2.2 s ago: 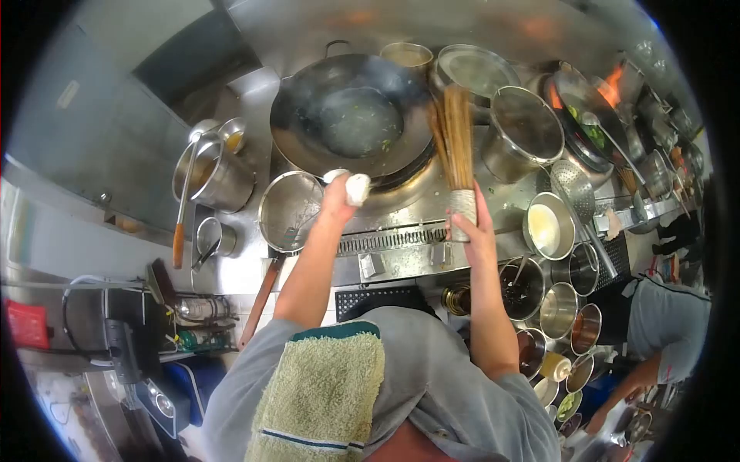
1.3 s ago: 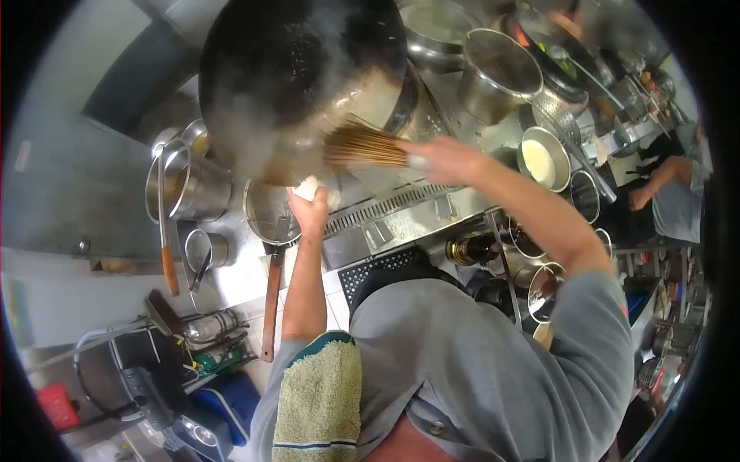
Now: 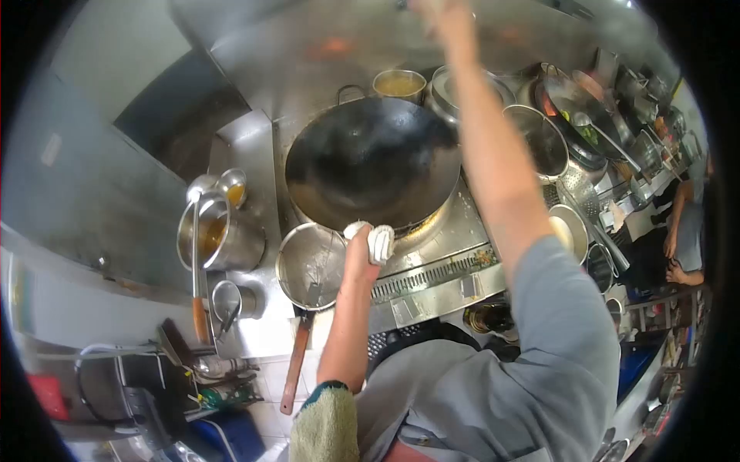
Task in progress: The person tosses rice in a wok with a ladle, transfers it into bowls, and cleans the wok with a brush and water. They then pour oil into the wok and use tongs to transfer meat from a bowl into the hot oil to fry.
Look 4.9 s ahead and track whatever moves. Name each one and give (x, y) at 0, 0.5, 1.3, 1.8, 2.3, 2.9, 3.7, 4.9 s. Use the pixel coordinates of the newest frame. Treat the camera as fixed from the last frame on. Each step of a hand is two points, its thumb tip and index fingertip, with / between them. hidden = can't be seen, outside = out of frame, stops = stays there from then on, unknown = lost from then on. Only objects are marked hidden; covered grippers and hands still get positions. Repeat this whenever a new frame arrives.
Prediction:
bamboo wok brush: (418, 75) (407, 53) (365, 184) (383, 165) (377, 150) (381, 209) (487, 237) (476, 237)
white cloth: (373, 240) (366, 262) (398, 244) (395, 242) (393, 242) (395, 258) (401, 266) (342, 362)
mesh strainer with wire handle: (539, 141) (539, 141) (539, 141) (539, 141) (539, 141) (539, 141) (539, 141) (301, 42)
left hand: (367, 225)/(372, 225) (363, 243)/(369, 238) (413, 252)/(398, 235) (404, 253)/(387, 229) (402, 250)/(387, 231) (404, 268)/(386, 236) (410, 274)/(396, 237) (333, 356)/(348, 342)
right hand: (423, 7)/(429, 3) (421, 97)/(422, 81) (404, 190)/(395, 171) (410, 172)/(398, 157) (397, 162)/(392, 141) (416, 203)/(405, 184) (507, 272)/(514, 255) (374, 90)/(365, 77)

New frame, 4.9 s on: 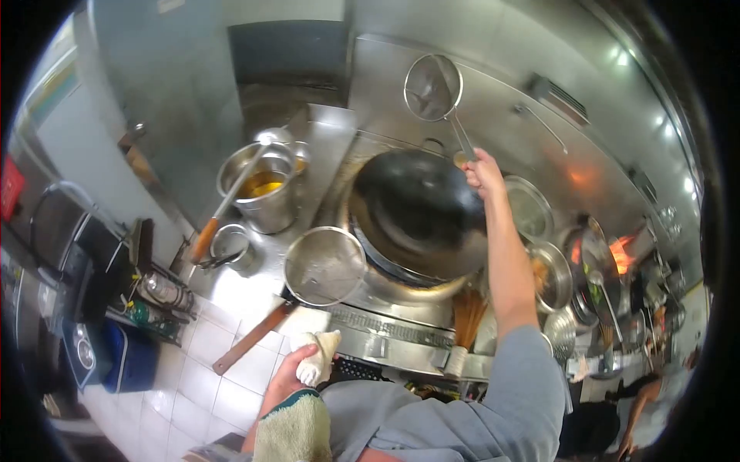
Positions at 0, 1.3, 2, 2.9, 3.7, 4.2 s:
white cloth: (316, 356) (437, 367) hidden (352, 291) (388, 308) (368, 319)
mesh strainer with wire handle: (434, 88) (560, 237) (423, 201) (414, 189) (429, 169) (399, 173)
ladle with wooden handle: (236, 189) (236, 189) (236, 189) (584, 250) (562, 321) (567, 304)
left hand: (314, 346)/(329, 343) (449, 362)/(455, 362) (369, 303)/(370, 288) (358, 286)/(355, 270) (394, 305)/(388, 289) (376, 312)/(368, 300)
right hand: (470, 165)/(469, 150) (440, 362)/(443, 350) (259, 226)/(262, 230) (548, 308)/(562, 288) (561, 335)/(559, 338) (576, 301)/(574, 309)

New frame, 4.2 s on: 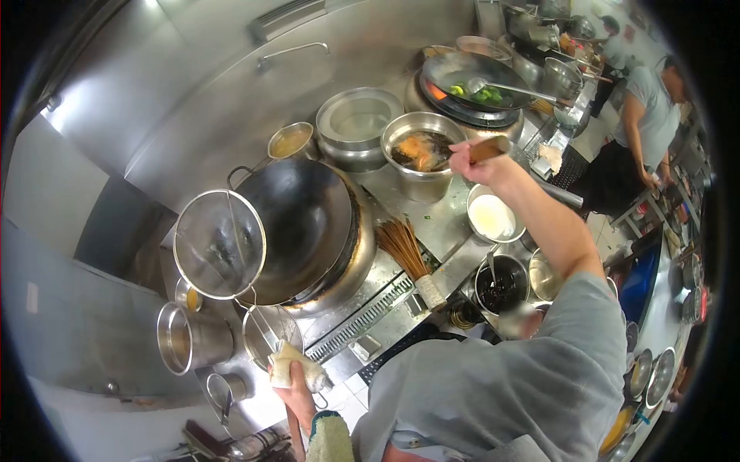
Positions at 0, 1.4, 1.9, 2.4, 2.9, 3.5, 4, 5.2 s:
white cloth: (296, 370) (313, 367) (319, 370) (315, 367) (286, 349) (276, 355) (285, 352) (297, 358)
mesh strainer with wire handle: (220, 245) (248, 240) (303, 225) (299, 228) (277, 247) (255, 271) (272, 233) (286, 240)
ladle with wooden handle: (456, 151) (482, 167) (493, 157) (489, 163) (446, 171) (335, 256) (478, 164) (491, 163)
braised meat pieces: (417, 151) (425, 146) (430, 135) (427, 142) (383, 138) (285, 233) (276, 217) (282, 228)
left hand: (293, 362)/(283, 357) (313, 360)/(302, 352) (323, 366)/(310, 354) (318, 361)/(309, 348) (290, 338)/(293, 331) (279, 347)/(282, 337) (287, 346)/(282, 333) (299, 349)/(292, 337)
right hand: (453, 145)/(461, 153) (501, 162)/(503, 170) (510, 153)/(509, 160) (510, 158)/(500, 164) (476, 172)/(451, 184) (350, 306)/(342, 271) (493, 204)/(484, 174) (516, 161)/(502, 169)

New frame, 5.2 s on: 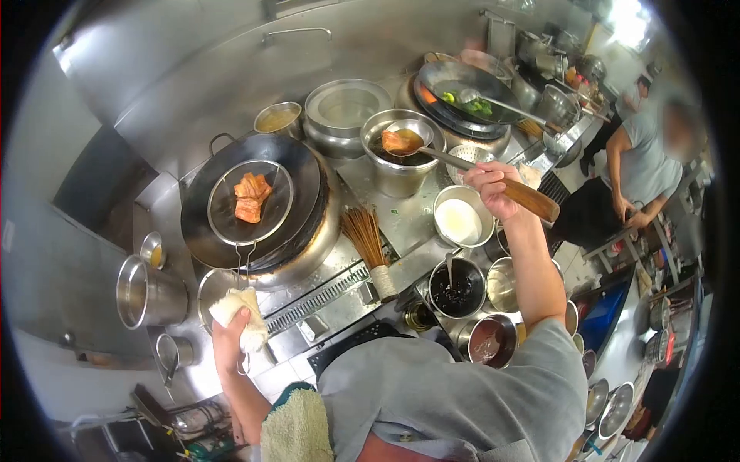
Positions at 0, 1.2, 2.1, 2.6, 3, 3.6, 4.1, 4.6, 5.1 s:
white cloth: (240, 319) (214, 323) (240, 314) (209, 322) (205, 329) (207, 331) (223, 321) (197, 320) (171, 307)
mesh strainer with wire handle: (250, 202) (210, 235) (236, 209) (210, 223) (204, 233) (183, 234) (212, 225) (192, 240) (171, 230)
ladle with wooden handle: (460, 163) (289, 261) (299, 231) (262, 255) (252, 247) (236, 225) (243, 269) (251, 250) (285, 212)
braised meat pieces: (251, 196) (216, 232) (242, 199) (213, 219) (209, 225) (185, 226) (195, 238) (186, 253) (165, 243)
left hand: (244, 310)/(240, 299) (216, 316)/(217, 303) (240, 308)/(238, 294) (210, 316)/(211, 300) (207, 323)/(207, 306) (209, 325)/(209, 315) (226, 314)/(229, 306) (197, 313)/(206, 300) (172, 296)/(178, 288)
right hand: (484, 162)/(468, 168) (305, 290)/(293, 257) (308, 272)/(302, 226) (272, 292)/(268, 246) (254, 279)/(259, 232) (243, 267)/(249, 218) (252, 272)/(257, 272) (261, 290)/(267, 246) (283, 249)/(289, 211)

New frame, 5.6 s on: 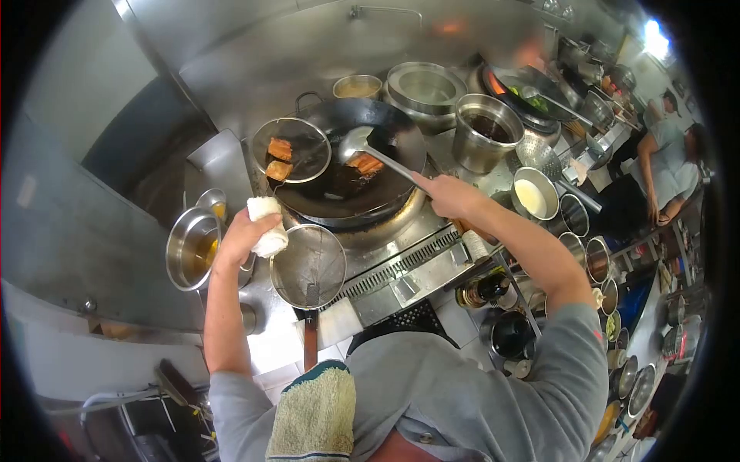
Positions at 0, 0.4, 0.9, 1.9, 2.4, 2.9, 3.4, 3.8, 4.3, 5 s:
white cloth: (267, 225) (300, 245) (324, 236) (334, 266) (345, 255) (337, 254) (343, 250) hidden hidden (367, 268)
mesh strainer with wire handle: (290, 150) (348, 165) (372, 168) (328, 162) (350, 146) (338, 153) (361, 160) (392, 197) (434, 253) (342, 194)
ladle with wooden handle: (402, 171) (448, 195) (428, 205) (414, 165) (395, 195) (387, 201) (471, 241) (585, 446) outside (567, 379)
braised meat pieces: (280, 159) (368, 171) (383, 164) (338, 159) (349, 152) (339, 161) (509, 188) (641, 407) outside hidden
left hand: (278, 216)/(277, 213) (315, 239)/(315, 236) (330, 224)/(336, 223) (344, 258)/(341, 249) (355, 248)/(353, 244) (347, 250)/(335, 240) (360, 241)/(354, 238) (449, 286)/(438, 268) (436, 301)/(430, 276) (366, 257)/(371, 253)
right hand: (440, 202)/(419, 171) (467, 233)/(462, 193) (430, 252)/(439, 217) (419, 210)/(423, 170) (413, 202)/(415, 211) (406, 204)/(406, 212) (509, 268)/(506, 280) outside/(580, 459) outside (563, 422)/(560, 406)

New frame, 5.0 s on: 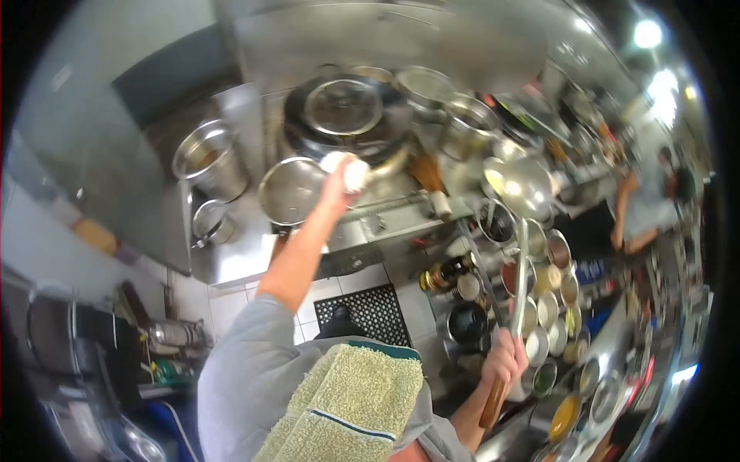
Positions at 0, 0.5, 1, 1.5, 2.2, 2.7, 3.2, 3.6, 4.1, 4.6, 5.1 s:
white cloth: (347, 170) (340, 168) (324, 165) (383, 147) (452, 117) (444, 126) (443, 117) (437, 71) (320, 46) (252, 95) (266, 77)
mesh strainer with wire handle: (343, 107) (325, 101) (328, 83) (387, 60) (542, 120) (536, 118) (531, 117) (528, 98) (446, 69) (395, 71) (398, 76)
ladle with wooden handle: (519, 283) (224, 155) (210, 154) stops
steel pot: (467, 126) (467, 126) (467, 126) (467, 126) (469, 120) (461, 125) (459, 126) (460, 85) (363, 49) (296, 98) (304, 95)
left hand: (349, 157)/(353, 162) (339, 155)/(346, 156) (331, 160)/(329, 157) (377, 132)/(386, 135) (458, 108)/(457, 119) (451, 120)/(453, 125) (449, 112)/(449, 116) (443, 65)/(444, 70) (328, 29)/(323, 38) (258, 84)/(256, 92) (274, 74)/(269, 79)
right hand: (522, 338)/(516, 314) (217, 167)/(213, 165) (226, 140)/(224, 136) (380, 127)/(374, 128) (526, 166)/(527, 164) (524, 166)/(521, 165) (532, 167)/(528, 167) (537, 156)/(533, 156) (489, 131)/(480, 127) (454, 121)/(437, 121) (443, 119)/(435, 120)

